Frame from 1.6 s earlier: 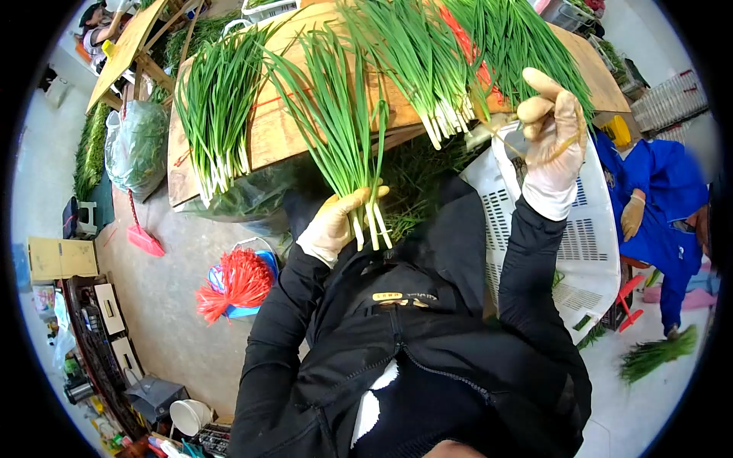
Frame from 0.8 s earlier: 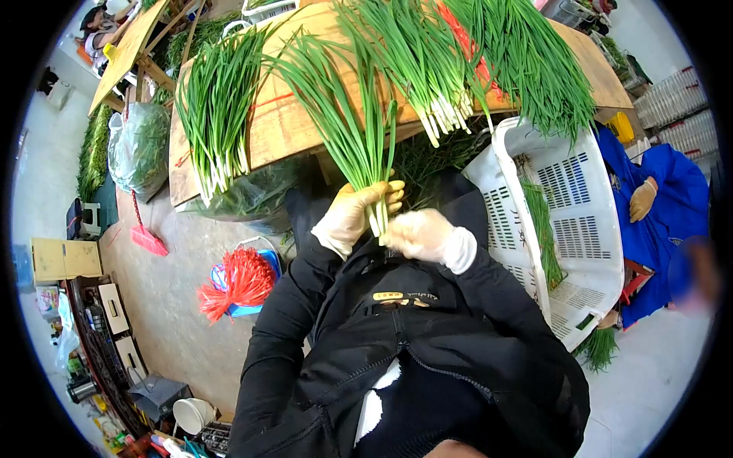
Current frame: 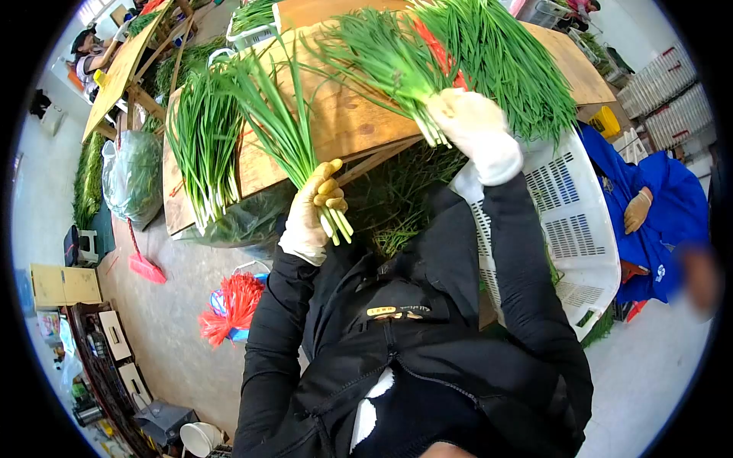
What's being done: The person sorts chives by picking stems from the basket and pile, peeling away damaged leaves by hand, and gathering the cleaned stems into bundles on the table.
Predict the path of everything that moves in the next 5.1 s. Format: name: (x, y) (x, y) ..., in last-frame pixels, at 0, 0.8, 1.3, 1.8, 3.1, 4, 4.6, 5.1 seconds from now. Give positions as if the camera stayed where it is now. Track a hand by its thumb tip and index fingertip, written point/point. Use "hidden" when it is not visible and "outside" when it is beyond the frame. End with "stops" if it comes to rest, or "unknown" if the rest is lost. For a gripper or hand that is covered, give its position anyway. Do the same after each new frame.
bunch of green chives: (286, 140) (316, 154) (315, 165) (307, 147) (322, 151) (83, 202) (330, 119) (298, 140)
left hand: (321, 167)/(339, 165) (358, 196)/(362, 185) (351, 219)/(353, 203) (337, 187)/(354, 184) (353, 199)/(357, 189) (86, 337)/(78, 294) (355, 154)/(360, 157) (328, 172)/(336, 167)
right hand: (431, 106)/(443, 115) (366, 221)/(382, 224) (412, 83)/(410, 81) (426, 169)/(419, 184) (431, 256)/(440, 256) (404, 249)/(402, 241) (418, 132)/(422, 129) (403, 159)/(412, 157)

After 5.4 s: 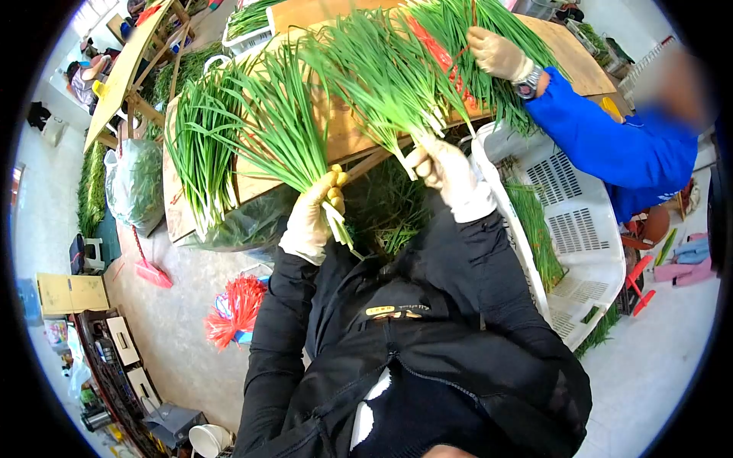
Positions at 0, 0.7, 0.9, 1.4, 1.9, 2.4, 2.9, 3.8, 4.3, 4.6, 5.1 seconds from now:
bunch of green chives: (292, 147) (315, 149) (313, 140) (300, 94) (307, 91) (304, 93) (303, 91) (312, 84) (299, 90) (296, 127) (277, 125)
bundle of red ties: (439, 55) (439, 55) (439, 55) (439, 55) (426, 37) (421, 37) (469, 5) (658, 101) hidden hidden hidden
left hand: (326, 177)/(336, 172) (352, 190)/(364, 184) (344, 182)/(350, 172) (323, 137)/(330, 132) (329, 135)/(333, 129) (328, 138)/(329, 131) (328, 137)/(331, 131) (329, 136)/(334, 132) (313, 141)/(323, 133) (312, 162)/(334, 159) (314, 174)/(326, 161)
right hand: (432, 141)/(416, 164) (373, 197)/(368, 202) (371, 202)/(381, 203) (462, 191)/(453, 185) (427, 27)/(428, 27) (427, 44)/(434, 41) outside (643, 95)/(643, 91) (568, 139)/(559, 131) (398, 171)/(413, 160) (396, 171)/(377, 174)

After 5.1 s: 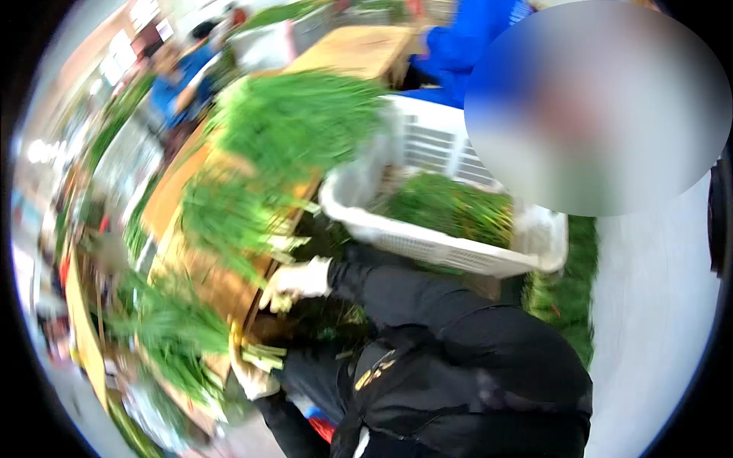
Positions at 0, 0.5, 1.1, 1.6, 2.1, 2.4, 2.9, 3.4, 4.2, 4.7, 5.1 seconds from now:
bunch of green chives: (189, 326) (218, 302) (244, 285) (227, 287) (165, 260) (159, 258) (208, 272) (209, 273) (211, 311) (219, 317) (228, 320)
yellowish chive leaf: hidden hidden hidden hidden (281, 307) (379, 278) hidden hidden hidden hidden hidden
left hand: (233, 337)/(235, 323) (245, 319)/(256, 310) (273, 306)/(291, 309) (255, 309)/(264, 295) (193, 285)/(199, 278) (198, 286)/(202, 279) (242, 289)/(248, 280) (241, 291)/(250, 281) (249, 328)/(244, 307) (260, 331)/(265, 312) (265, 348)/(265, 318)
right hand: (271, 294)/(266, 305) (283, 320)/(279, 326) (279, 319)/(283, 318) (277, 320)/(281, 315) (319, 324)/(330, 319) (379, 287)/(386, 289) (354, 176)/(348, 172) (350, 108)/(351, 106) (283, 289)/(280, 296) (280, 280)/(278, 287) (273, 282)/(273, 293)

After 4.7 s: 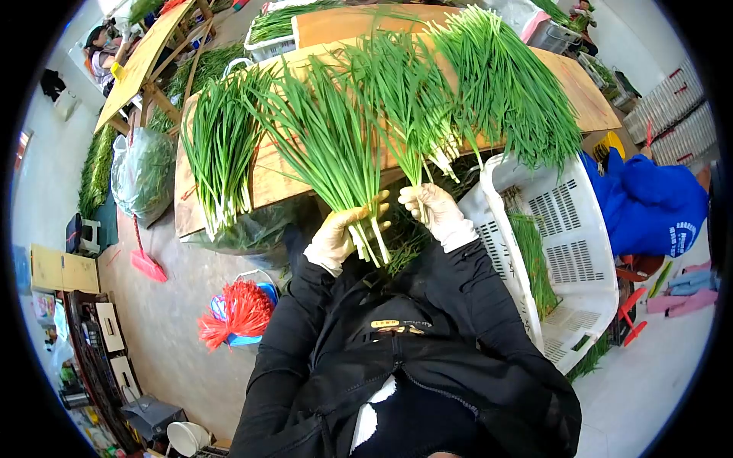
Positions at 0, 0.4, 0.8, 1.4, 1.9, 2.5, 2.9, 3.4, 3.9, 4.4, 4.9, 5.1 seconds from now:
bunch of green chives: (334, 158) (337, 168) (332, 166) (336, 165) (319, 140) (330, 172) (333, 161) (339, 166) (302, 123) (267, 11) (259, 30) (284, 49)
small clump of chive stems: (410, 158) (405, 161) (392, 157) (394, 164) (402, 134) hidden hidden hidden hidden hidden hidden hidden
left hand: (363, 209)/(378, 197) (347, 225)/(369, 201) (339, 221)/(352, 212) (345, 200)/(374, 195) (360, 197)/(370, 183) (361, 215)/(372, 203) (366, 214)/(375, 201) (377, 224)/(386, 210) (365, 246)/(363, 217) (343, 112)/(323, 95) (327, 87)/(317, 78) (331, 90)/(322, 80)
right hand: (419, 188)/(405, 189) (417, 184)/(400, 190) (376, 214)/(367, 195) (527, 192)/(521, 194) (404, 172)/(404, 177) (385, 248)/(375, 226) (366, 227)/(378, 230) (411, 241)/(407, 211) (321, 204)/(317, 169) (296, 86)/(313, 2) (327, 151)/(324, 111) (324, 153)/(322, 127)

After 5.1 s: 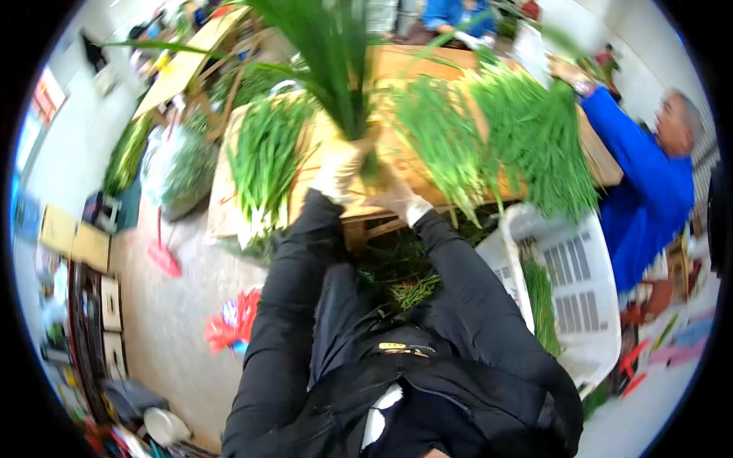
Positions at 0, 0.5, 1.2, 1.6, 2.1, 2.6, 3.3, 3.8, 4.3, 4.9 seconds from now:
bunch of green chives: (341, 86) (404, 80) (369, 137) (385, 158) (369, 151) (388, 209) (422, 216) (403, 229) (451, 219) (384, 228)
left hand: (382, 132)/(374, 121) (383, 147)/(365, 109) (397, 157)/(387, 142) (425, 219)/(409, 193) (381, 214)/(394, 196) (401, 270)/(406, 259) (411, 303)/(411, 270) (403, 303)/(407, 292) (391, 283)/(383, 266) (390, 307)/(396, 298)
right hand: (364, 186)/(363, 161) (377, 182)/(375, 170) (395, 237)/(382, 233) (385, 221)/(379, 212) (409, 301)/(399, 278) (420, 249)/(401, 252) (398, 265)/(398, 239) (402, 269)/(391, 259) (410, 282)/(383, 237) (383, 256)/(371, 254)

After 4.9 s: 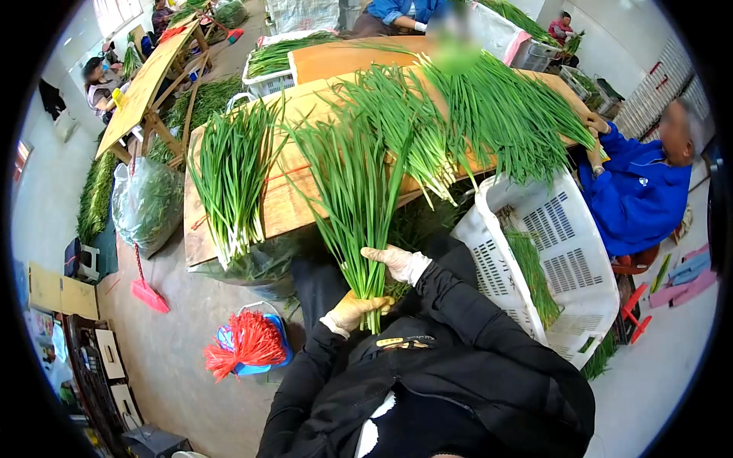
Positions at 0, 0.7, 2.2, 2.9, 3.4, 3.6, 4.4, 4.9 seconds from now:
bunch of green chives: (361, 223) (346, 14) (324, 177) (332, 214) (345, 216) (337, 212) (337, 203) (336, 226)
green chive leaf: hidden hidden hidden (382, 209) (382, 226) (395, 243) (441, 285) hidden
left hand: (383, 301)/(386, 290) (364, 177)/(346, 150) (345, 245)/(361, 226) (353, 263)/(361, 247) (366, 258)/(378, 249) (361, 253)/(371, 236) (362, 248)/(371, 228) (356, 294)/(377, 266)
right hand: (365, 251)/(352, 252) (328, 134)/(327, 95) (355, 137)/(367, 152) (391, 172)/(394, 179) (381, 211)/(384, 223) (412, 215)/(404, 226) (449, 288)/(454, 289) (343, 175)/(301, 168)

